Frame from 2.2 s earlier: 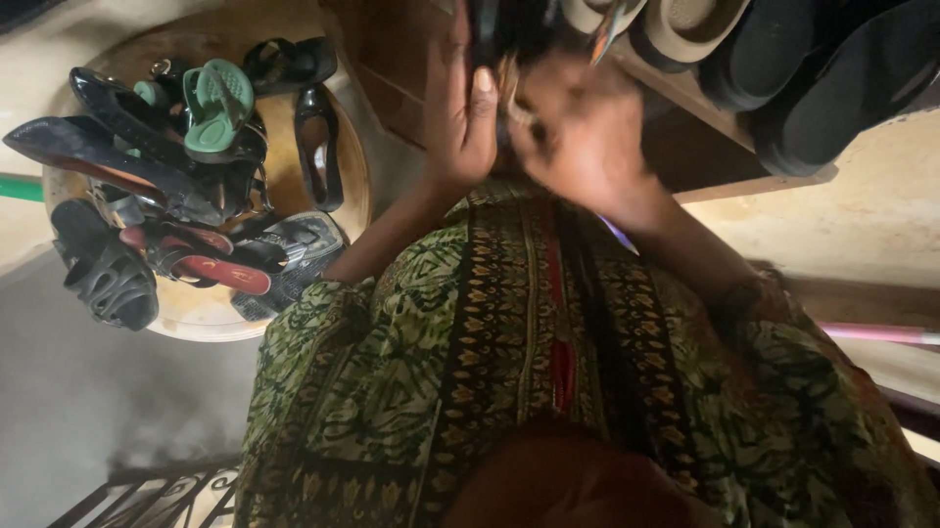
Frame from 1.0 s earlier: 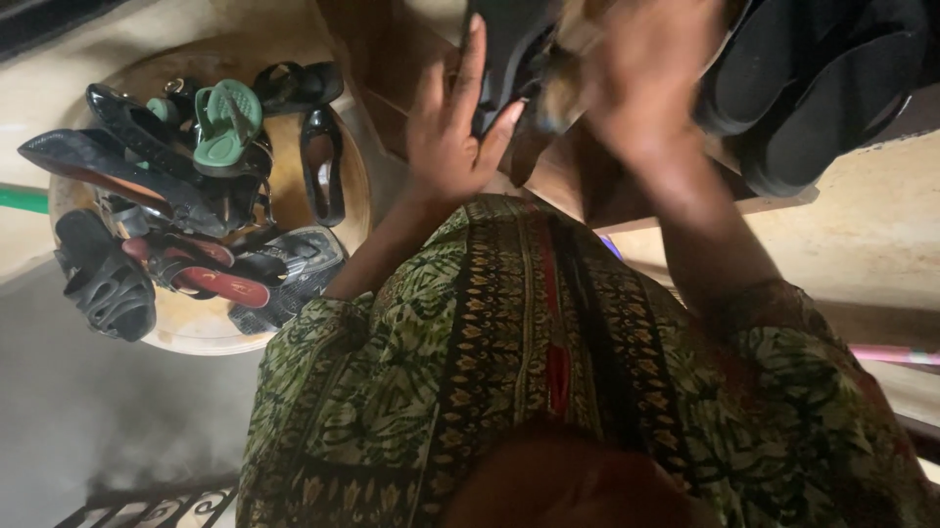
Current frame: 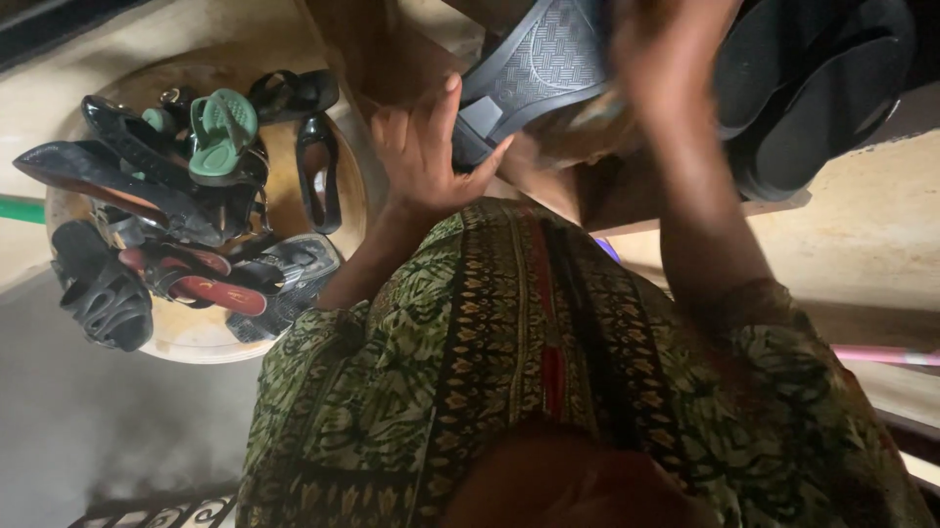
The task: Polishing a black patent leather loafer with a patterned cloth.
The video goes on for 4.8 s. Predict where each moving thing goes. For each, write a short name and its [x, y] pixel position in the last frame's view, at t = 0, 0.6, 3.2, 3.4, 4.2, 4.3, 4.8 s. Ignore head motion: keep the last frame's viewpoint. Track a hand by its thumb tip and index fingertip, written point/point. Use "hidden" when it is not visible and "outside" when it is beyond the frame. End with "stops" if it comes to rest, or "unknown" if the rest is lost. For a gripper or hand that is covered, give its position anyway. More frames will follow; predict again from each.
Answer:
black patent leather loafer: [536, 66] [519, 57] hidden outside outside outside outside
patterned cloth: [580, 125] [586, 96] hidden [479, 31] outside stops
left hand: [510, 133]/[451, 80] [489, 132]/[396, 66] unknown
right hand: [615, 11]/[617, 18] outside unknown

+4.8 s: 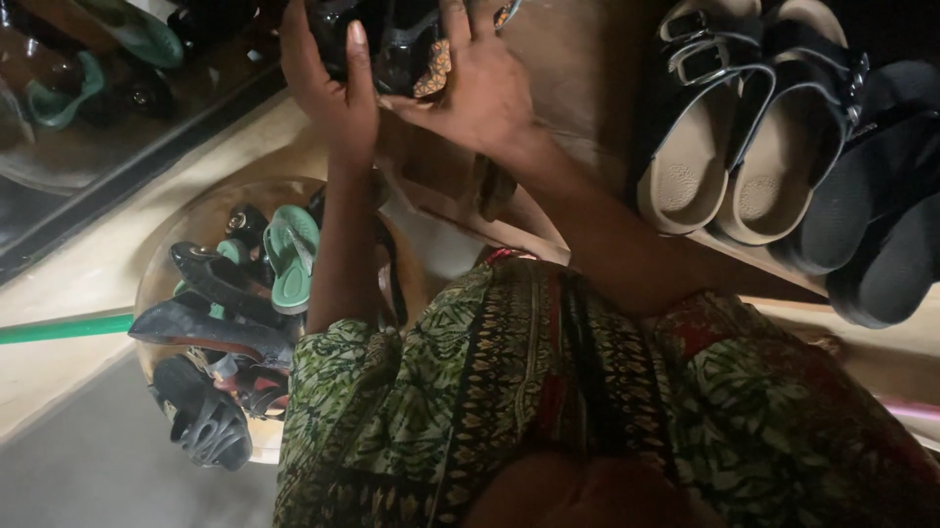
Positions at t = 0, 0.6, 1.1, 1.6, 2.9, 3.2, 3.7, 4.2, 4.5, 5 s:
black patent leather loafer: [407, 47] [414, 55] [423, 61] [389, 36] stops
patterned cloth: [436, 70] [432, 72] [434, 66] [430, 83] [627, 89] [621, 96] [749, 97] [734, 119] [730, 123] [639, 149]
beige-soled buckle sandal: [698, 132] [698, 132] [698, 132] [698, 132] [589, 85] [585, 83] [586, 82] [584, 87] [579, 86] [573, 77]
beige-soled buckle sandal: [786, 139] [786, 139] [786, 139] [786, 139] [666, 76] [666, 72] [658, 101] [658, 101] [658, 101] [651, 91]
left hand: [357, 36]/[302, 1] [355, 36]/[303, 3] [356, 31]/outside [386, 100]/[308, 64] [597, 150]/[588, 89] [587, 146]/[580, 90] [594, 138]/[587, 82] [594, 138]/[588, 82] [590, 137]/[583, 81] [609, 142]/[608, 94]
right hand: [394, 106]/outside [393, 105]/outside [409, 102]/[467, 16] [456, 118]/[451, 30] [625, 123]/[650, 72] [624, 131]/[645, 78] [765, 119]/[800, 75] [751, 144]/[755, 93] [756, 147]/[752, 98] [670, 160]/[650, 114]

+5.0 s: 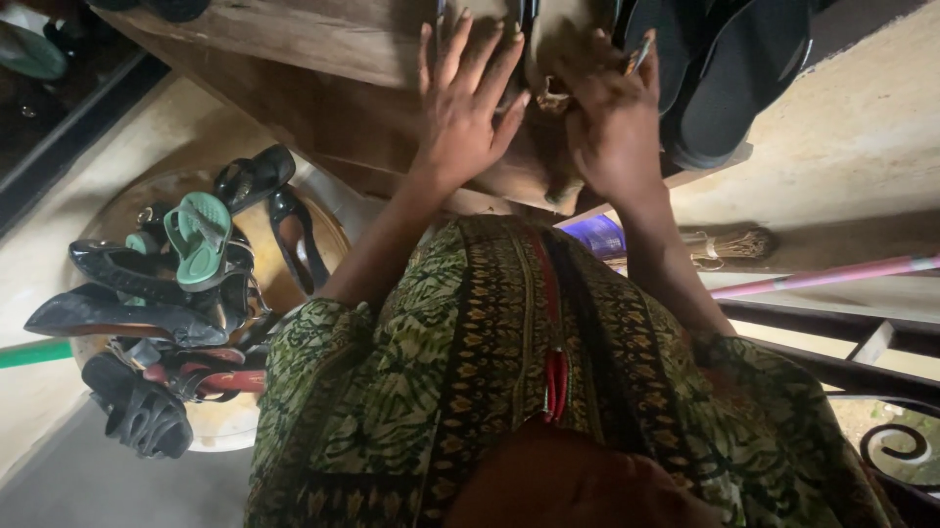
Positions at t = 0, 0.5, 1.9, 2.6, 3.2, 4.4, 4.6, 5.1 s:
patterned cloth: [555, 100] [535, 113] [426, 195] [379, 247] [368, 267] [349, 283] [343, 290] [342, 300]
beige-soled buckle sandal: [477, 22] [474, 25] [492, 90] stops
beige-soled buckle sandal: [566, 29] [559, 35] [590, 71] stops
left hand: [527, 94]/[516, 38] [500, 75]/[514, 28] [400, 202]/[407, 182] [358, 278]/[364, 257] [381, 298]/[353, 266] [331, 315]/[329, 301] [341, 330]/[322, 308] [334, 333]/[321, 313]
right hand: [589, 108]/[561, 58] [560, 121]/[539, 82] [466, 193]/[430, 185] [408, 246]/[413, 246] [373, 276]/[356, 258] [353, 297]/[332, 277] [351, 300]/[329, 279] [347, 307]/[325, 284]

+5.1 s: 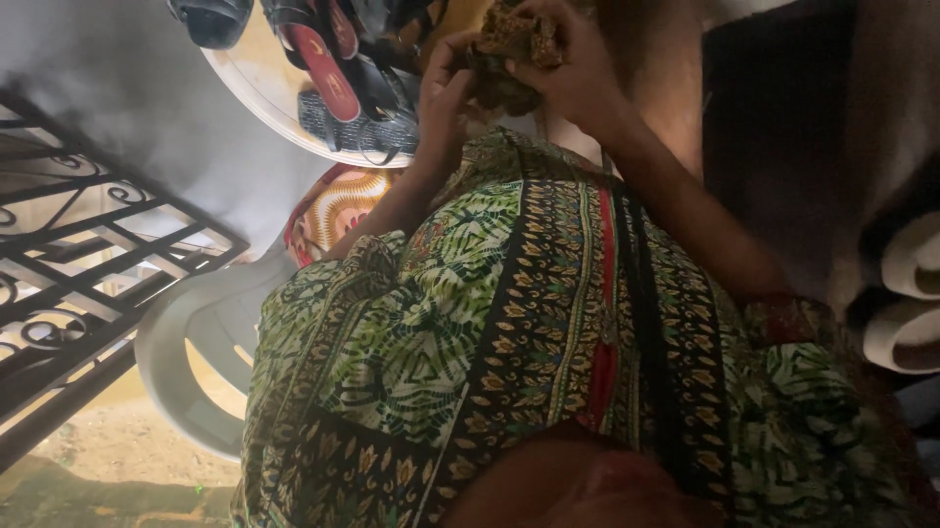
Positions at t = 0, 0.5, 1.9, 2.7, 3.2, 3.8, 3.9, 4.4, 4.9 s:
patterned cloth: [514, 51] [496, 51] [505, 43] [915, 28] outside outside outside outside outside
black textured block-heel shoe: hidden hidden [378, 16] [902, 46] outside outside outside outside outside
left hand: [470, 74]/[478, 37] [443, 43]/[438, 15] [404, 43]/outside [591, 143]/[622, 67] [737, 202]/[797, 138] outside outside outside outside
right hand: [511, 64]/[522, 15] [496, 60]/[509, 11] [506, 55]/[521, 8] [852, 24]/outside outside [900, 230]/outside [906, 234]/outside [826, 289]/outside outside

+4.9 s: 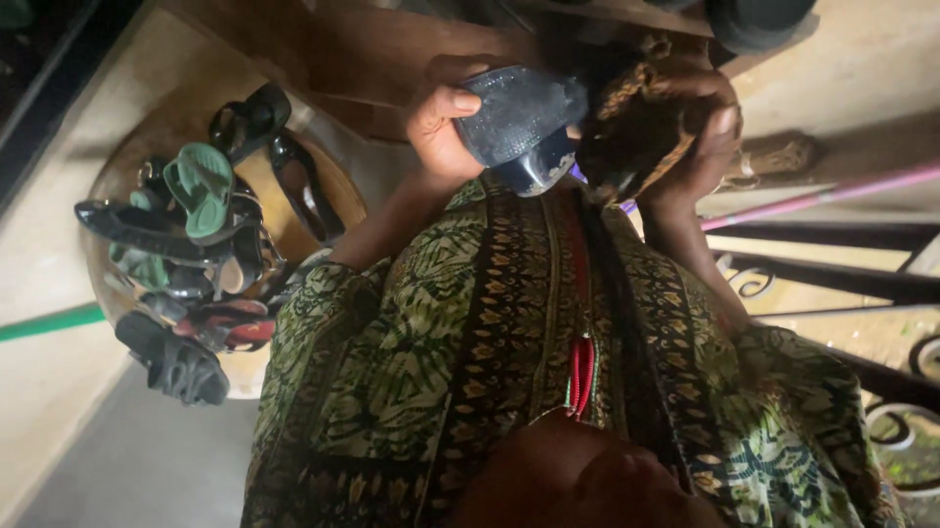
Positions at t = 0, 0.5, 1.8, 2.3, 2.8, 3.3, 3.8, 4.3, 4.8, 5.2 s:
patterned cloth: [639, 129] [678, 132] [594, 126] [597, 134] [595, 146] [577, 143] [586, 152] [566, 147] [555, 148] [543, 140]
black textured block-heel shoe: [521, 125] [527, 111] [525, 104] [542, 114] [520, 107] [529, 123] [510, 123] [505, 123] [505, 115] [492, 119]
left hand: [464, 99]/[498, 82] [462, 76]/[482, 54] [477, 94]/[491, 79] [490, 114]/[506, 97] [465, 104]/[488, 87] [485, 120]/[510, 127] [459, 121]/[475, 91] [461, 122]/[483, 100] [458, 133]/[459, 103] [458, 148]/[474, 122]
right hand: [715, 117]/[666, 89] [798, 113]/[708, 83] [589, 112]/[600, 109] [599, 104]/[616, 96] [584, 136]/[594, 135] [569, 112]/[587, 112] [589, 117]/[604, 94] [546, 113]/[569, 104] [547, 117]/[543, 118] [534, 97]/[514, 110]

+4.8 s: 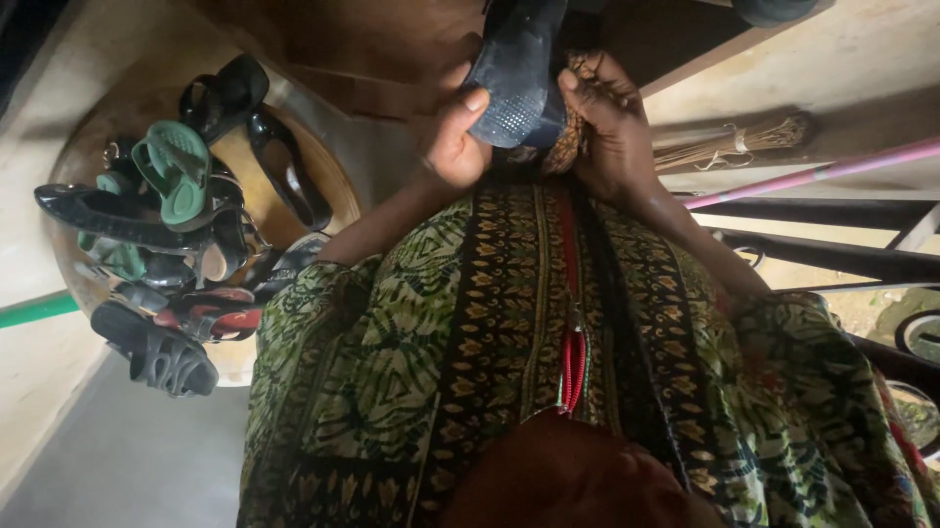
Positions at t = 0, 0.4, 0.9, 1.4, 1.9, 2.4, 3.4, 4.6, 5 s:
patterned cloth: [573, 117] [561, 108] [526, 99] [496, 110] [444, 122] [428, 124] [407, 103] [386, 126] [401, 116]
black textured block-heel shoe: [519, 76] [504, 81] [469, 92] [418, 110] [363, 134] [353, 146] [331, 145] [332, 147] [345, 143]
left hand: [466, 94]/[468, 60] [465, 111]/[485, 82] [457, 136]/[458, 149] [412, 144]/[403, 175] [371, 162]/[380, 160] [361, 187]/[368, 192] [286, 170]/[313, 162] [280, 159]/[304, 137] [292, 171]/[301, 153]
right hand: [567, 81]/[562, 82] [556, 57]/[530, 71] [508, 95]/[494, 76] [485, 73]/[477, 97] [426, 123]/[417, 104] [401, 92]/[392, 75] [393, 79]/[386, 93] [372, 106]/[371, 106] [389, 84]/[396, 95]

